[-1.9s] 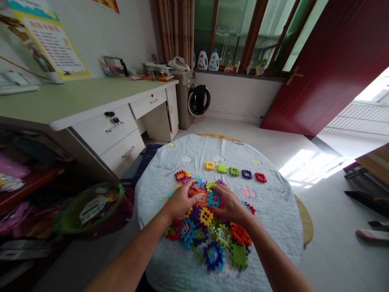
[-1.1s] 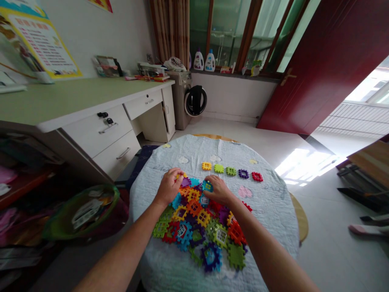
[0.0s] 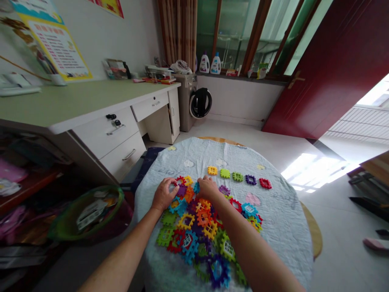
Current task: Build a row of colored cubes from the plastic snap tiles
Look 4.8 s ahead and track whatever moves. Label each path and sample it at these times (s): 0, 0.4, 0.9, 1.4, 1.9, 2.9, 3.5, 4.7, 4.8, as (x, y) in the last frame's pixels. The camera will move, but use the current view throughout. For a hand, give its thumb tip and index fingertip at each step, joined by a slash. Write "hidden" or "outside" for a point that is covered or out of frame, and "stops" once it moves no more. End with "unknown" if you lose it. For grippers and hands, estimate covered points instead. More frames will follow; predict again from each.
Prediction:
light blue snap tile: (196, 187) (198, 180) (197, 169) stops
right hand: (197, 198)/(198, 186) (199, 187)/(199, 177) (197, 177)/(198, 166) (197, 176)/(197, 164) (198, 171)/(201, 163) (259, 198)/(260, 191) (263, 211)/(261, 207) stops

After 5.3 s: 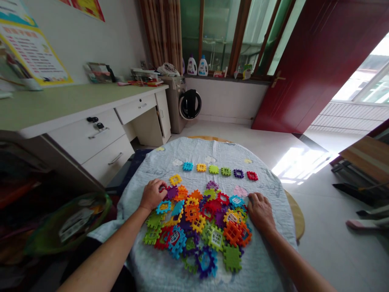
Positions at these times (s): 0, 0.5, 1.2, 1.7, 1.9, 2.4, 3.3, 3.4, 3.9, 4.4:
purple snap tile: (171, 193) (171, 193) (171, 193) (170, 191) (172, 187) (175, 185) (180, 182) (192, 182) (211, 182) (213, 186)
red frame snap tile: (163, 188) (160, 183) (157, 180) hidden hidden hidden (160, 187) stops
left hand: (164, 190)/(165, 189) (163, 183)/(163, 180) (157, 180)/(160, 177) (169, 196)/(171, 187) (169, 190)/(173, 185) unknown
right hand: (250, 201)/(248, 197) (251, 201)/(248, 197) (251, 201)/(248, 198) (250, 202)/(248, 198) (251, 202)/(248, 198) (251, 201)/(249, 197) (237, 198)/(235, 195) (225, 201)/(221, 194) (217, 212)/(211, 200) (219, 209)/(214, 203)

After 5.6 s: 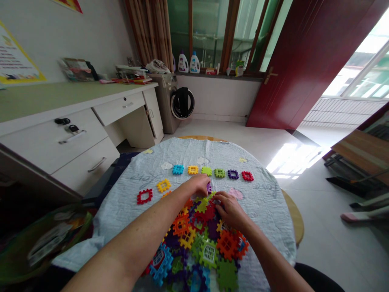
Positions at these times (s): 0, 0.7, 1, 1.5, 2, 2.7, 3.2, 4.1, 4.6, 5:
purple snap tile: (208, 188) (177, 176) (167, 167) (168, 169) (166, 168) (166, 168) (162, 169) stops
left hand: (206, 197)/(206, 190) (176, 184)/(180, 174) (163, 174)/(168, 166) (161, 177)/(169, 169) (161, 174)/(169, 166) (160, 175)/(170, 162) (148, 201)/(151, 189) (161, 195)/(166, 193) (162, 196)/(164, 188) (161, 200)/(166, 192)
right hand: (218, 206)/(211, 201) (221, 204)/(215, 195) (221, 204)/(215, 197) (223, 204)/(218, 195) (224, 204)/(218, 196) (225, 204)/(221, 198) (228, 207)/(224, 201) (230, 205)/(227, 199) (224, 209)/(219, 199) (231, 200)/(227, 194)

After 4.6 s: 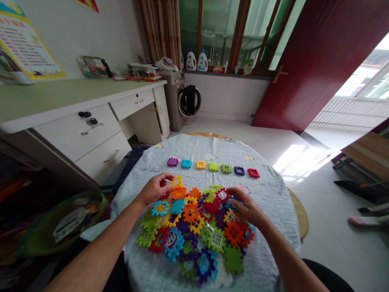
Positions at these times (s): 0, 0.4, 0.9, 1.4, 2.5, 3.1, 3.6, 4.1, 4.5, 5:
orange window snap tile: (179, 192) (179, 192) (179, 193) (180, 189) (170, 175) (168, 175) (167, 176) (167, 176) (167, 176) hidden
solid orange snap tile: (194, 194) (194, 194) (194, 194) (194, 194) (194, 194) (194, 194) (196, 187) (189, 190) (190, 188) (169, 176)
left hand: (173, 186)/(174, 179) (172, 190)/(176, 183) (173, 200)/(184, 189) (177, 193)/(180, 192) (168, 176)/(169, 169) (172, 174)/(174, 169) (191, 187)/(198, 186) (188, 187)/(189, 180) (189, 191)/(192, 181) (165, 179)/(173, 168)
right hand: (231, 201)/(227, 192) (239, 193)/(234, 188) (244, 194)/(240, 189) (239, 197)/(237, 194) (238, 199)/(235, 196) stops

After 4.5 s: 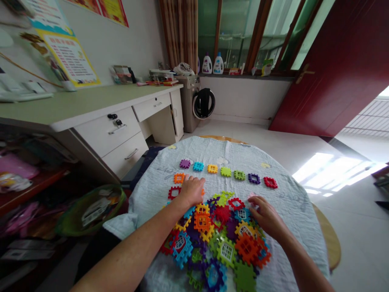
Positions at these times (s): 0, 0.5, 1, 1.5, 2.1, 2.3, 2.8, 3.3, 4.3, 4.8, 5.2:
solid orange snap tile: (201, 191) (181, 178) (180, 176) (180, 176) (172, 163) stops
left hand: (200, 195)/(203, 185) (177, 180)/(185, 170) (177, 183)/(182, 174) (178, 184)/(182, 176) (172, 169)/(173, 162) (172, 166)/(174, 159) (169, 165)/(175, 161) (170, 166)/(175, 161) (160, 259)/(175, 209) (181, 242)/(184, 209) (173, 206)/(173, 197)
right hand: (251, 209)/(247, 203) (251, 208)/(246, 203) (251, 207)/(246, 202) (251, 208)/(246, 203) (250, 208)/(246, 203) (251, 208)/(246, 203) (251, 208)/(246, 203) (251, 208)/(246, 203) (249, 216)/(247, 201) (246, 218)/(244, 204) (243, 224)/(240, 204)

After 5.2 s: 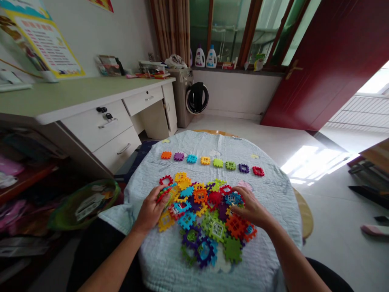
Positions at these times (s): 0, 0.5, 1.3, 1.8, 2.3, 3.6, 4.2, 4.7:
pile of colorful snap tiles: (205, 216) (204, 216) (203, 204) (201, 202) (201, 199) (201, 203) stops
left hand: (167, 194)/(168, 186) (192, 277)/(197, 217) (201, 225)/(200, 205) (210, 245)/(212, 218) (215, 228)/(214, 209) (173, 199)/(174, 190) (168, 196)/(165, 190) (168, 197)/(166, 190)
right hand: (233, 206)/(230, 190) (236, 258)/(226, 204) (227, 218)/(227, 194) (231, 244)/(227, 203) (226, 224)/(220, 198) unknown

